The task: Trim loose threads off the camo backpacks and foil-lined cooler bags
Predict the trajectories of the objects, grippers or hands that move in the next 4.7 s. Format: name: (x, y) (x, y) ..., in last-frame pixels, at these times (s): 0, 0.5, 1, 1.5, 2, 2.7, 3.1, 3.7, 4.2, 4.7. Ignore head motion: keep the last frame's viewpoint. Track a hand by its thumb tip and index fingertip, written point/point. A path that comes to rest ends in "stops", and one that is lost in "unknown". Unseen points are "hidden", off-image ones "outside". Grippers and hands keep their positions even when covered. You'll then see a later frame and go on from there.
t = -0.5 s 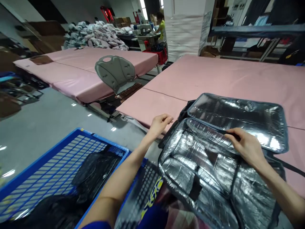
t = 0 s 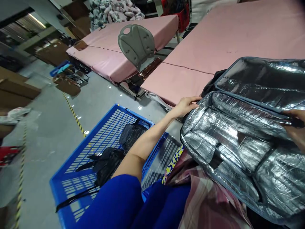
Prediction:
foil-lined cooler bag: (248, 130) (264, 146) (277, 147) (265, 148) (271, 147) (275, 148) (274, 148) (275, 146) (259, 146) (272, 159)
small black thread snips: (272, 127) (269, 143) (276, 122) (262, 117) (266, 123) (265, 126) (251, 122) (258, 121) (247, 118) (267, 125)
left hand: (198, 106)/(204, 100) (212, 96)/(208, 97) (237, 99)/(228, 82) (240, 115)/(235, 114) (238, 116)/(237, 117) (238, 116)/(235, 117) (236, 113)/(233, 116) (239, 109)/(233, 119) (235, 111)/(237, 111) (242, 116)/(242, 120)

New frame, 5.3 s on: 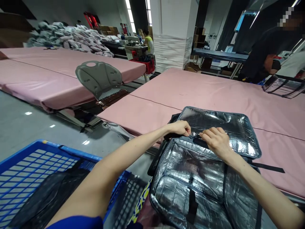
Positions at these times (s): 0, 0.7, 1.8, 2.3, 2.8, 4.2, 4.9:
foil-lined cooler bag: (207, 164) (208, 162) (207, 160) (208, 160) (208, 160) (205, 158) (206, 158)

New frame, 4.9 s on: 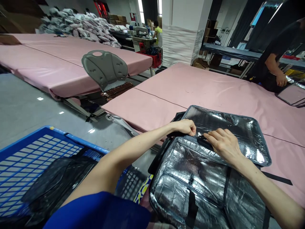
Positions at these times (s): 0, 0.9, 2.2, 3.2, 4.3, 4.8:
small black thread snips: (203, 138) (229, 147) (225, 145) (224, 144) (227, 146) (227, 143)
left hand: (192, 135)/(193, 136) (208, 140)/(208, 137) (214, 141)/(212, 143) (214, 140)/(212, 143) (214, 139)/(211, 141) (223, 144)/(217, 143)
right hand: (208, 137)/(205, 135) (236, 150)/(227, 146) (232, 147)/(230, 145) (229, 144)/(227, 144) (240, 147)/(233, 147) (239, 142)/(232, 142)

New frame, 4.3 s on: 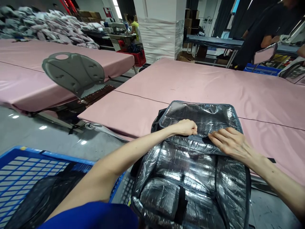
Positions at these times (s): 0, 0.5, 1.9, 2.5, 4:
small black thread snips: (207, 138) (208, 134) (225, 138) (218, 144) (214, 147)
left hand: (195, 133)/(193, 135) (204, 136)/(199, 136) (201, 133)/(201, 136) (163, 120)/(158, 125) (194, 144)/(194, 144)
right hand: (218, 137)/(213, 138) (218, 132)/(213, 132) (231, 137)/(226, 135) (228, 146)/(219, 142) (215, 149)/(215, 144)

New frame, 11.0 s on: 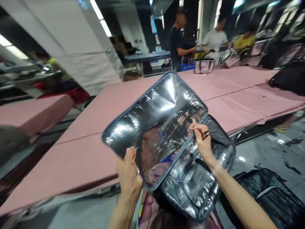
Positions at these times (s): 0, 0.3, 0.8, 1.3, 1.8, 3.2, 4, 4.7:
foil-lined cooler bag: (174, 148) (170, 154) (167, 158) (168, 156) (173, 153) (172, 151) (170, 152) (171, 146)
small black thread snips: (204, 134) (199, 146) (203, 147) (202, 146) (200, 147) (188, 155) (179, 166) hidden
left hand: (129, 150)/(129, 151) (128, 150)/(126, 150) (129, 149)/(125, 147) (131, 147)/(128, 145) (134, 143)/(132, 143) (134, 142)/(132, 144) (135, 141)/(132, 143) (133, 135)/(129, 132)
right hand: (196, 131)/(193, 132) (187, 148)/(185, 149) (199, 149)/(202, 141) (198, 145)/(198, 143) (197, 149)/(198, 145) (188, 158)/(188, 154) (174, 168)/(173, 161) (211, 121)/(212, 117)

